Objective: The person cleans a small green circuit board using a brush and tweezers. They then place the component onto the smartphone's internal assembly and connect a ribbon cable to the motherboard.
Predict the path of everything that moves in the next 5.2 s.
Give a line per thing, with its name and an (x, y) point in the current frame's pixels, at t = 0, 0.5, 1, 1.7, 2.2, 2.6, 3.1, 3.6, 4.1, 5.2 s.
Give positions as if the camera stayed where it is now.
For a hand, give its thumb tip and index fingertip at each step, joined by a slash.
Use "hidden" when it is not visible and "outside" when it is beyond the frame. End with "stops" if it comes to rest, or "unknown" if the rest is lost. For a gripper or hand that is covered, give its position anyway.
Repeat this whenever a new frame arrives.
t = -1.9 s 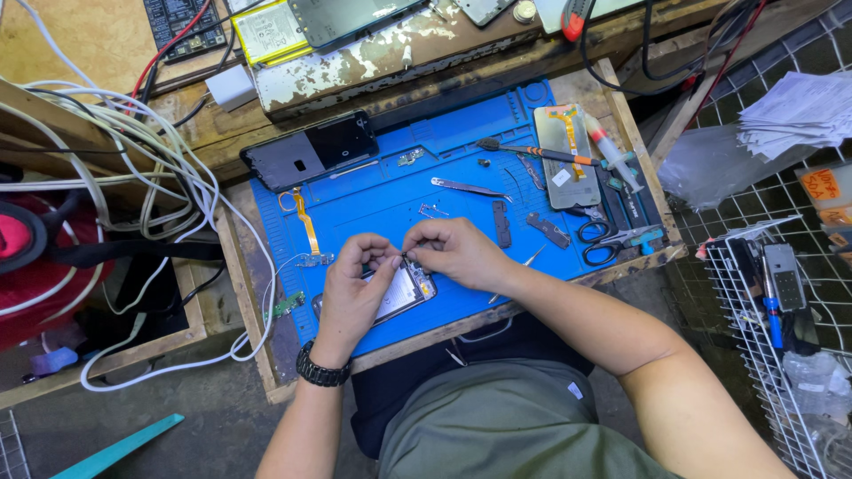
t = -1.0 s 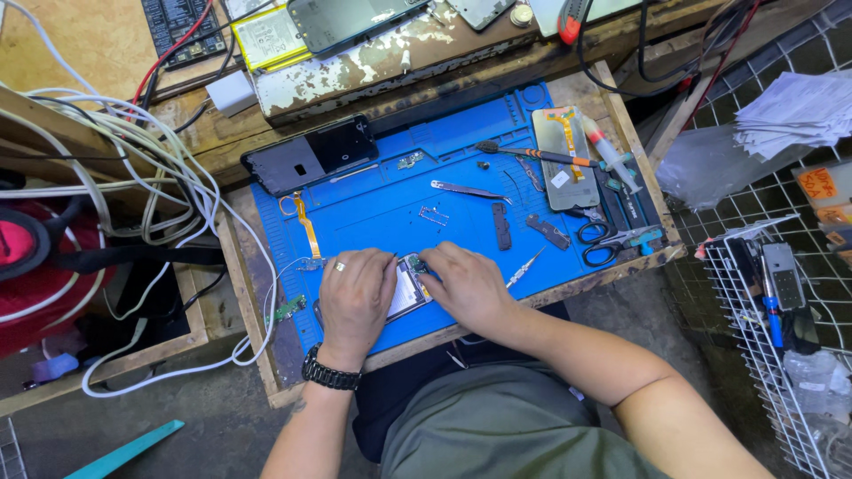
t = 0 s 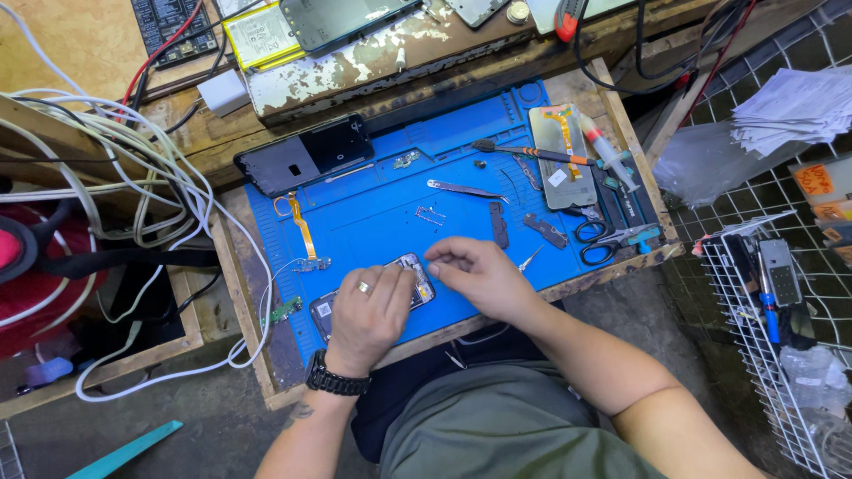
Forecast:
left hand: (409, 280)/(407, 267) (404, 273)/(400, 260) (383, 267)/(385, 252) (402, 280)/(407, 267) (403, 284)/(408, 269) (405, 284)/(407, 266) (405, 283)/(407, 265) (406, 283)/(407, 264) (415, 271)/(414, 262) (405, 274)/(407, 261)
right hand: (431, 270)/(424, 259) (421, 259)/(419, 252) (419, 261)/(418, 254) (417, 262)/(417, 253) (417, 261)/(411, 251) (419, 262)/(412, 249) (417, 261)/(411, 248) (421, 260)/(414, 241) (459, 267)/(456, 254) (432, 292)/(416, 267)

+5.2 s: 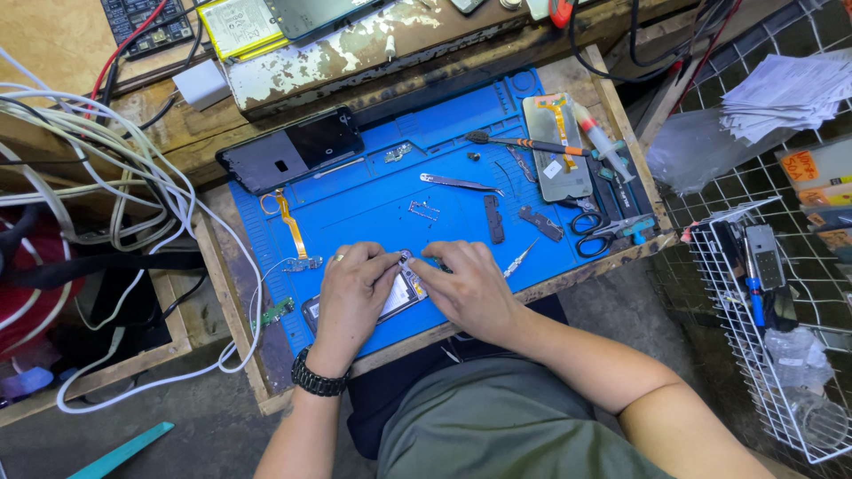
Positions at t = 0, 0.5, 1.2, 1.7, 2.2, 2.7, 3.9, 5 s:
left hand: (398, 270)/(400, 256) (401, 271)/(402, 257) (399, 270)/(402, 256) (398, 271)/(401, 256) (389, 286)/(399, 261) (386, 289)/(399, 260) (396, 269)/(398, 251) (405, 285)/(402, 257)
right hand: (426, 287)/(409, 262) (428, 286)/(408, 260) (427, 286)/(409, 263) (426, 291)/(407, 267) (426, 292)/(405, 265) (426, 289)/(407, 264) (419, 272)/(408, 252) (466, 257)/(462, 247)

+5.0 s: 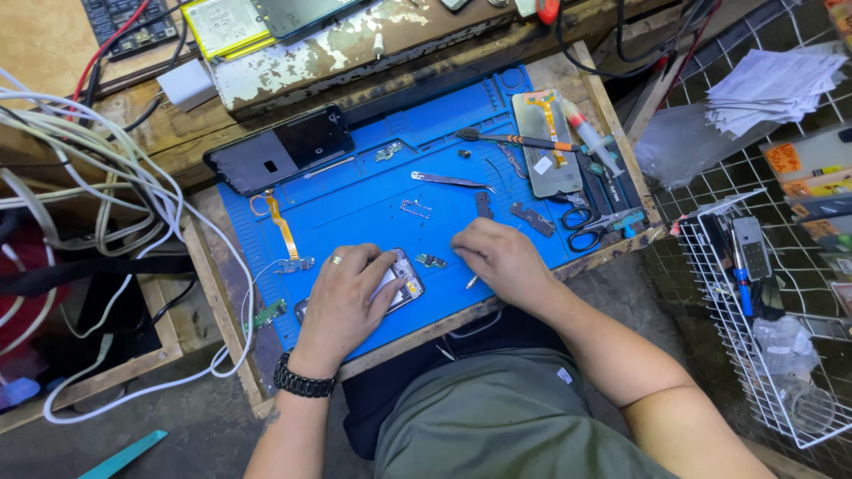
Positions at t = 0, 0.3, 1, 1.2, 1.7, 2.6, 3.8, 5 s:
opened smartphone with exposed battery: (365, 293) (366, 291) (370, 290) (369, 291) (366, 291) (387, 280) (453, 387) (453, 387)
small green circuit board: (430, 261) (430, 261) (412, 252) (404, 255) (400, 261) (388, 236) (433, 332) (430, 331)
left hand: (399, 284)/(395, 256) (409, 306)/(391, 250) (407, 314)/(391, 254) (407, 312)/(391, 255) (407, 309)/(387, 256) (367, 235)/(370, 216) (417, 337)/(420, 327) (420, 336)/(419, 329)
right hand: (460, 254)/(455, 245) (449, 265)/(447, 249) (427, 262)/(424, 252) (417, 267)/(418, 255) (411, 283)/(411, 268) (404, 242)/(387, 215) (445, 329)/(434, 324) (450, 342)/(439, 333)

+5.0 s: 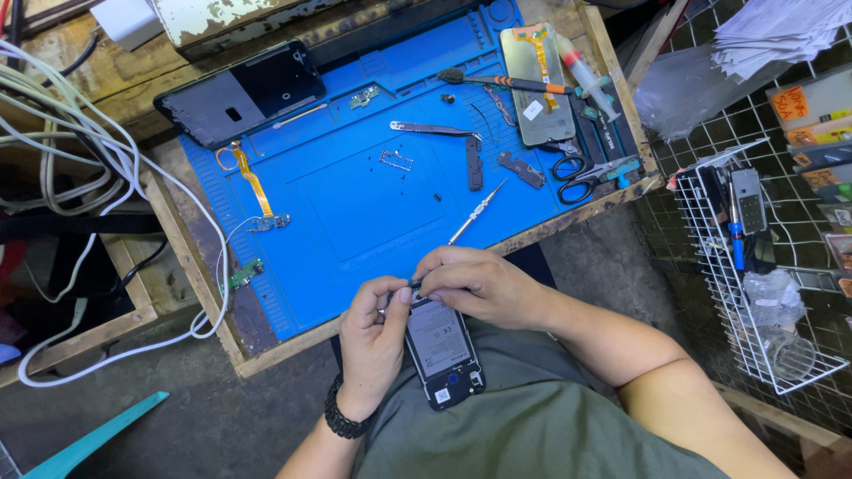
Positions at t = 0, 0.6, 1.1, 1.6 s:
opened smartphone with exposed battery: (439, 345) (440, 345) (440, 345) (374, 276)
small green circuit board: (417, 290) (415, 294) (411, 295) (378, 220)
left hand: (406, 295)/(406, 288) (411, 299)/(403, 289) (403, 307)/(394, 278) (360, 262)/(355, 225)
right hand: (436, 300)/(424, 291) (437, 298)/(432, 291) (423, 292)/(421, 287) (390, 224)/(391, 216)

